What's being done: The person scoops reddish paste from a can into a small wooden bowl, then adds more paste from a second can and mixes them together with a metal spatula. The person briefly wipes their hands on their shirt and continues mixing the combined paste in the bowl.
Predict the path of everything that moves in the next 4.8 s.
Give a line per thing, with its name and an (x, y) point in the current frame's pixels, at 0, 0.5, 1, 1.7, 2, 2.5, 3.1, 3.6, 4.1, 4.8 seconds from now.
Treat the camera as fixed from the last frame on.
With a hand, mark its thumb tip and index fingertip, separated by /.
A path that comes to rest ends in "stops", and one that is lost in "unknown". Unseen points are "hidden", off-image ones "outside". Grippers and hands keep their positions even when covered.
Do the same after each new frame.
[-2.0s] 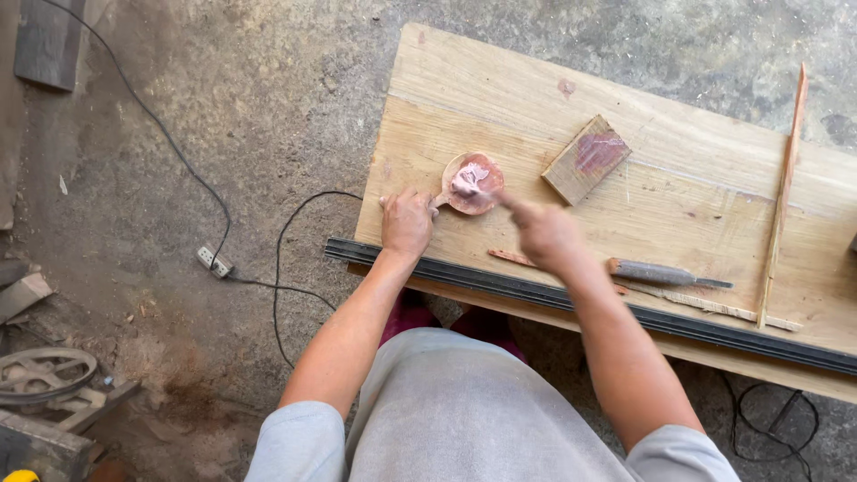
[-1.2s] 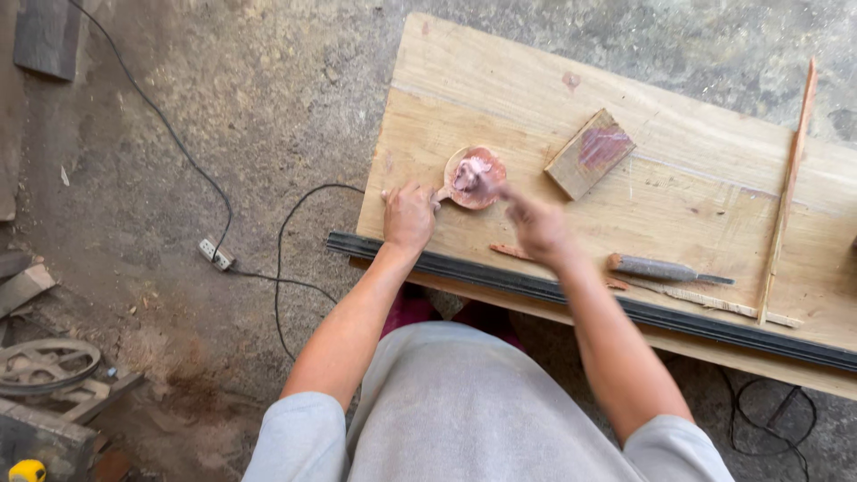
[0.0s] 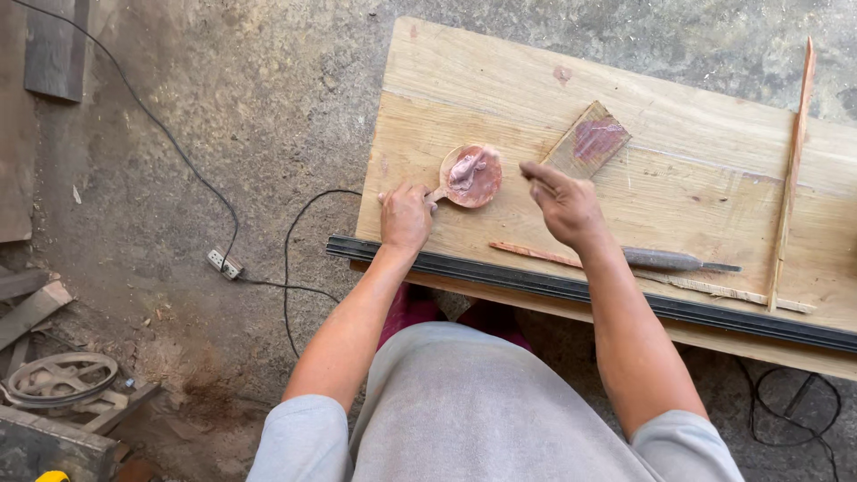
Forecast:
metal spatula: (525, 173) (491, 197) (494, 175) (501, 193) (506, 194) (479, 202) (496, 181) (482, 185) (513, 183) (486, 188)
left hand: (432, 205)/(429, 196) (431, 192)/(428, 187) (434, 197)/(430, 188) (432, 202)/(429, 197) (434, 202)/(430, 192) (431, 196)/(424, 175) (433, 198)/(430, 191) (434, 196)/(433, 191) (432, 200)/(431, 205) (433, 195)/(432, 194)
right hand: (516, 196)/(506, 174) (503, 201)/(482, 177) (521, 196)/(505, 175) (525, 217)/(510, 187) (524, 214)/(512, 183) (495, 217)/(482, 182) (519, 193)/(498, 173) (521, 200)/(502, 174) (513, 215)/(505, 188) (520, 209)/(501, 181)

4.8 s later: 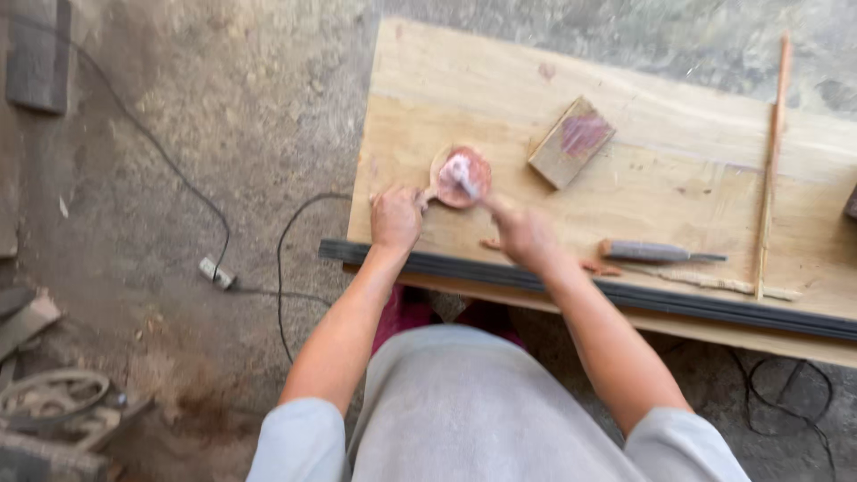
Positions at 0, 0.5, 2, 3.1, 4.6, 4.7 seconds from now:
small wooden bowl with handle and pink paste: (459, 177) (461, 180) (458, 177) (455, 194) hidden (63, 336)
metal spatula: (475, 194) (495, 204) (492, 191) (582, 356) (365, 256) (361, 222)
right hand: (509, 214)/(490, 188) (514, 223)/(502, 194) (516, 229)/(499, 196) (574, 394)/(602, 372) (374, 279)/(380, 259) (367, 259)/(374, 238)

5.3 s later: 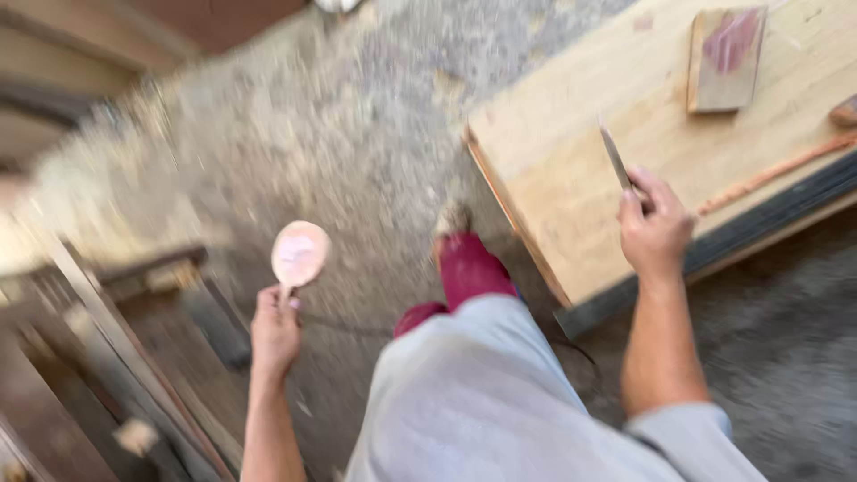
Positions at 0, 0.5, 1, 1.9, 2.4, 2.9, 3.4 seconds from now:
small wooden bowl with handle and pink paste: (300, 254) (581, 73) (634, 91) (634, 91) (634, 91) (629, 89) (623, 94)
metal spatula: (619, 166) (681, 261) (495, 350) (481, 166) (462, 180) (465, 175) (463, 191)
left hand: (295, 303)/(289, 295) (533, 62)/(544, 47) (534, 133)/(586, 103) (550, 85)/(616, 50) (548, 71)/(611, 50) (567, 61)/(605, 53) (571, 58)/(596, 57)
right hand: (630, 201)/(633, 183) (663, 291)/(677, 283) (459, 357)/(476, 361) (466, 183)/(476, 179) (443, 195)/(456, 191) (450, 192)/(460, 193) (452, 198)/(460, 202)

